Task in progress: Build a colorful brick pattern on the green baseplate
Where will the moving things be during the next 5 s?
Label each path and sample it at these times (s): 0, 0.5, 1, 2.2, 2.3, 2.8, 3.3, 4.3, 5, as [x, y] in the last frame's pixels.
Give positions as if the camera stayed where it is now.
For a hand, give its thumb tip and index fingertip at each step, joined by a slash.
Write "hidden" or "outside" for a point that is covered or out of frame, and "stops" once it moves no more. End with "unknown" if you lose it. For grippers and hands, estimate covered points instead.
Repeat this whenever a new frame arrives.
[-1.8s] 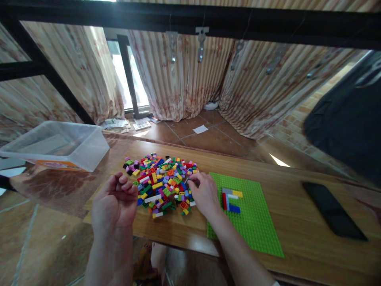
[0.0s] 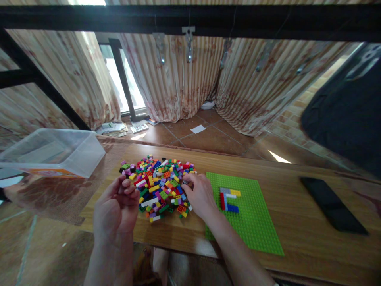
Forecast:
grey brick: [185, 184] [202, 193] [243, 221] [241, 200] [242, 198] [239, 198] stops
left hand: [123, 181]/[124, 179] [200, 189]/[202, 194] [252, 215]/[242, 197] [234, 205]/[240, 199] [237, 209]/[243, 202] [239, 214]/[241, 203] [237, 214]/[239, 204] [236, 211]/[239, 206] [209, 192]/[212, 185]
right hand: [184, 186]/[181, 181] [202, 195]/[195, 194] [245, 224]/[236, 214] [247, 202]/[242, 194] [246, 201]/[241, 196] [244, 199]/[240, 198] [242, 199]/[241, 203] [239, 198]/[240, 201] [248, 190]/[243, 192]

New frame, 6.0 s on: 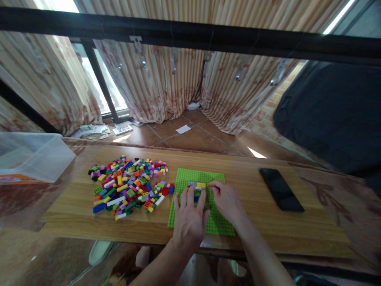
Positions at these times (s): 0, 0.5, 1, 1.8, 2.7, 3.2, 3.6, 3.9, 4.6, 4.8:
red brick: [165, 191] [165, 191] [165, 191] [165, 191] [165, 191] [165, 191] [165, 191] [165, 191] [196, 185] [198, 190]
left hand: [206, 210]/[206, 192] [207, 206]/[206, 190] [205, 205]/[206, 190] [187, 190]/[186, 177] [189, 194]/[188, 180] [173, 183]/[173, 174] [137, 176]/[137, 168] [134, 176]/[135, 170] [158, 182]/[161, 176] [176, 189]/[180, 184]
right hand: [214, 187]/[207, 186] [214, 189]/[205, 188] [213, 190]/[205, 190] [213, 189]/[207, 181] [212, 188]/[205, 179] [207, 182]/[204, 178] [183, 194]/[178, 192] [170, 196]/[167, 190] [195, 187]/[193, 185] [199, 192]/[195, 191]

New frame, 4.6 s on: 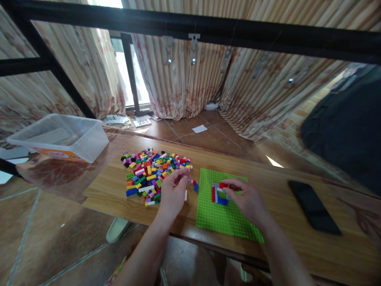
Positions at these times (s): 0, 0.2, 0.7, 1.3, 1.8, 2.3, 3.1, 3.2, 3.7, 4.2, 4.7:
red brick: [223, 185] [224, 191] [222, 193] stops
left hand: [189, 176]/[190, 171] [204, 186]/[207, 182] [211, 191]/[216, 189] [212, 194]/[218, 193] [214, 196]/[220, 196] [213, 200]/[220, 194] [212, 201]/[219, 192] [211, 198]/[218, 191] [196, 183]/[202, 178] [183, 179]/[192, 174] [189, 178]/[194, 174]
right hand: [222, 187]/[219, 185] [225, 193]/[220, 191] [222, 194]/[218, 193] [230, 187]/[229, 185] [222, 189]/[226, 184] [221, 189]/[225, 185] [226, 186]/[226, 184] [234, 182]/[230, 182] [240, 179]/[236, 179] [219, 187]/[217, 183] [195, 192]/[191, 184]

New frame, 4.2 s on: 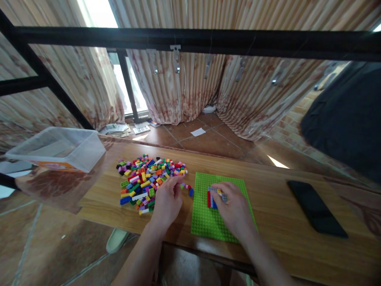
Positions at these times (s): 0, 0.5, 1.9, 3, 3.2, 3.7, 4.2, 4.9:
blue brick: [191, 192] [191, 193] [222, 198] stops
left hand: [177, 185]/[185, 180] [182, 184]/[188, 179] [207, 196]/[214, 195] [206, 197]/[213, 197] [206, 197]/[213, 197] [206, 197]/[212, 197] [205, 197]/[211, 198] [180, 177]/[182, 172]
right hand: [213, 191]/[211, 188] [191, 197]/[186, 190] [223, 202]/[216, 195] [228, 195]/[223, 196] [224, 197]/[220, 198] [223, 197]/[220, 199] [223, 198]/[220, 201] [229, 190]/[225, 191]

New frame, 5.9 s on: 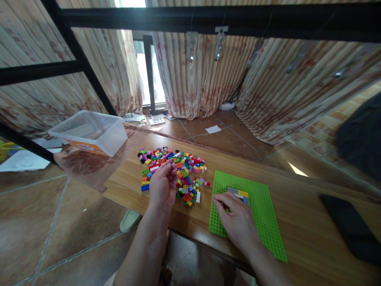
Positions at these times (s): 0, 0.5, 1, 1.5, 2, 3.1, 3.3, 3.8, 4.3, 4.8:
light purple brick: hidden hidden hidden [226, 187] [234, 192] [253, 208] [252, 208] [248, 209] [247, 208] [249, 214]
left hand: [172, 165]/[172, 160] [187, 167]/[187, 163] [202, 184]/[205, 174] [219, 191]/[227, 174] [227, 198]/[235, 185] [206, 191]/[219, 184] [213, 192]/[225, 185] [232, 204]/[240, 198] [231, 205]/[239, 193] [225, 194]/[232, 184]
right hand: [216, 200]/[211, 201] [216, 200]/[211, 202] [219, 199]/[213, 201] [229, 192]/[226, 185] [237, 193]/[234, 189] [253, 210]/[248, 206] [251, 209]/[245, 206] [249, 208]/[245, 206] [247, 208]/[248, 208] [264, 200]/[264, 205]

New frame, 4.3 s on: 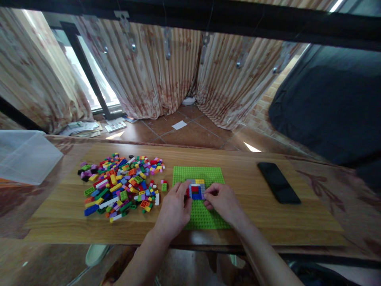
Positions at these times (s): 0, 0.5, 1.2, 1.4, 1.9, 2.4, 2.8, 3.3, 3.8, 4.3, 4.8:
left hand: [189, 198]/[194, 184] [182, 189]/[187, 178] [189, 187]/[186, 177] [186, 187]/[185, 179] [174, 183]/[178, 179] [158, 176]/[162, 173] [130, 173]/[131, 169] [122, 174]/[125, 169] [113, 175]/[116, 172] [116, 175]/[119, 171] [156, 183]/[159, 182]
right hand: [205, 195]/[205, 195] [214, 184]/[215, 188] [210, 183]/[205, 180] [208, 184]/[204, 178] [181, 209]/[187, 184] [224, 175]/[221, 165] [203, 178]/[200, 175] [158, 208]/[157, 201] [155, 202]/[154, 198] [155, 192]/[155, 193] [159, 185]/[158, 186]

